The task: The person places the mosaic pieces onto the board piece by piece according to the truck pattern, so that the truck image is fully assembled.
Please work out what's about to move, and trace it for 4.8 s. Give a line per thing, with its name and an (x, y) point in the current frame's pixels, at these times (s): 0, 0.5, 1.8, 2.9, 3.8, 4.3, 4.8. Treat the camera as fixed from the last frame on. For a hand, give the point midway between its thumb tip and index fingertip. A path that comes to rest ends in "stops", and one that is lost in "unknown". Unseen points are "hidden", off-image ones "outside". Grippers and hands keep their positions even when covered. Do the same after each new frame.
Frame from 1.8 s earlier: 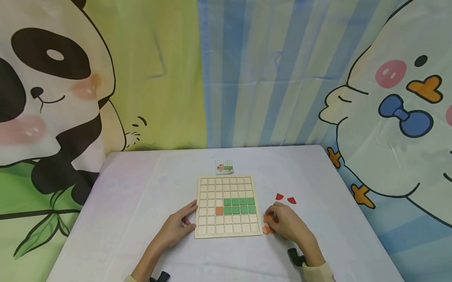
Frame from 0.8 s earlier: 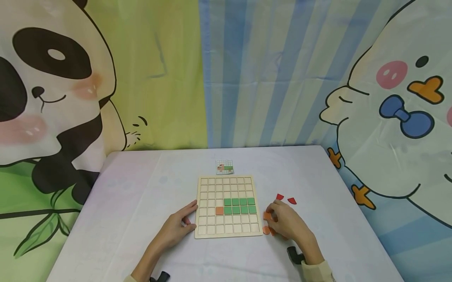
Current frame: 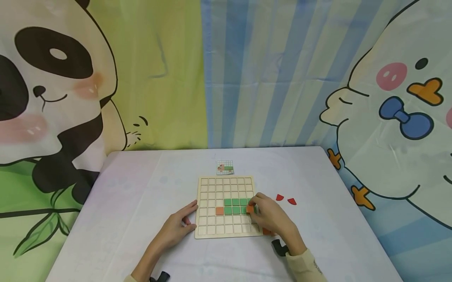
orange square tile: (250, 209) (236, 206) (220, 202) stops
right hand: (248, 212) (234, 209) (217, 204) (217, 204) (239, 201) (256, 215) (270, 233)

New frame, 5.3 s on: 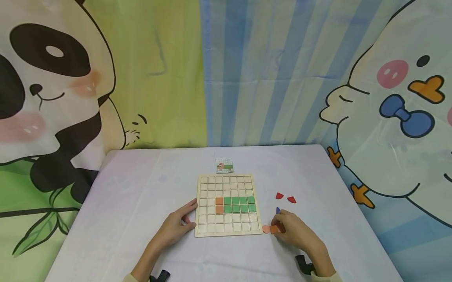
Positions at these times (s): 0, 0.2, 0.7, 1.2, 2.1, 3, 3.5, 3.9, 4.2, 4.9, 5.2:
orange square tile: (274, 230) (274, 229) (273, 227) (267, 218) (244, 203) (227, 195) (222, 196) (220, 194) stops
right hand: (272, 234) (272, 234) (271, 231) (264, 222) (239, 206) (223, 197) (218, 197) stops

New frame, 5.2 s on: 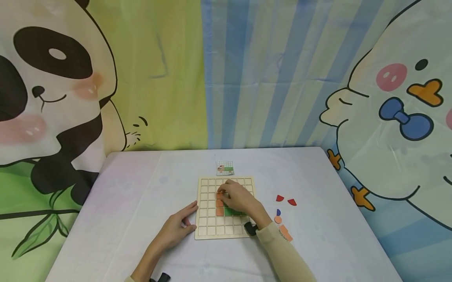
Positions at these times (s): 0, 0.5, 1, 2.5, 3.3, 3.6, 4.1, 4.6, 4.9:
orange square tile: (283, 230) hidden hidden (283, 229) (283, 229) (283, 229) (282, 229) (270, 221) (258, 215)
right hand: (217, 196) (230, 199) (245, 205) (279, 232) (279, 233) (280, 233) (278, 233) (266, 224) (254, 219)

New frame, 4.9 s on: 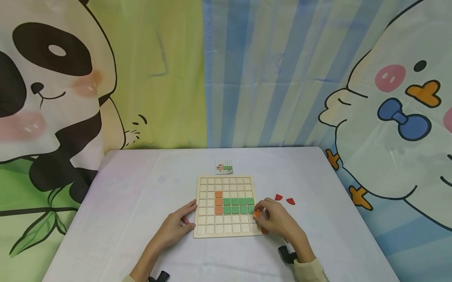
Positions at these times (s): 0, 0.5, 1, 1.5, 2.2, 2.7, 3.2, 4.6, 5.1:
orange square tile: (257, 214) (238, 209) (221, 209) (213, 211) stops
right hand: (254, 218) (235, 212) (218, 211) (209, 213) (206, 212) (207, 213) (228, 213) (286, 243) (284, 238)

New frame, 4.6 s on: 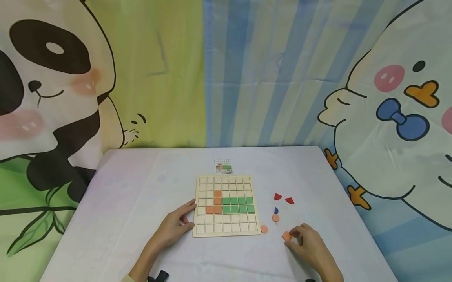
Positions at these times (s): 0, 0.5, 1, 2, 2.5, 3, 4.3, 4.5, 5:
orange square tile: (287, 236) (284, 233) (273, 223) (246, 210) (232, 208) (217, 208) (202, 210) stops
right hand: (285, 242) (283, 238) (271, 227) (243, 214) (230, 211) (217, 210) (200, 211) (200, 211) (205, 209)

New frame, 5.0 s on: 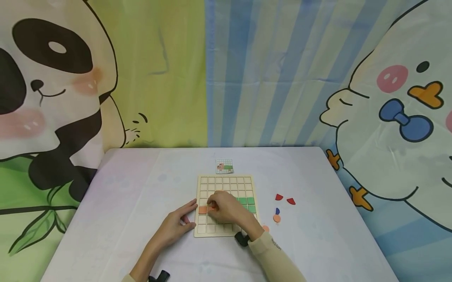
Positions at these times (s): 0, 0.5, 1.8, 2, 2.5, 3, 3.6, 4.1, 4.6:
red quarter-circle tile: (279, 197) (279, 197) (280, 196) (278, 196) (272, 197) (270, 197) (268, 195) (252, 191) (232, 194)
right hand: (207, 209) (235, 201) (276, 200) (275, 200) (273, 198) (268, 200) (266, 199) (249, 196) (229, 197)

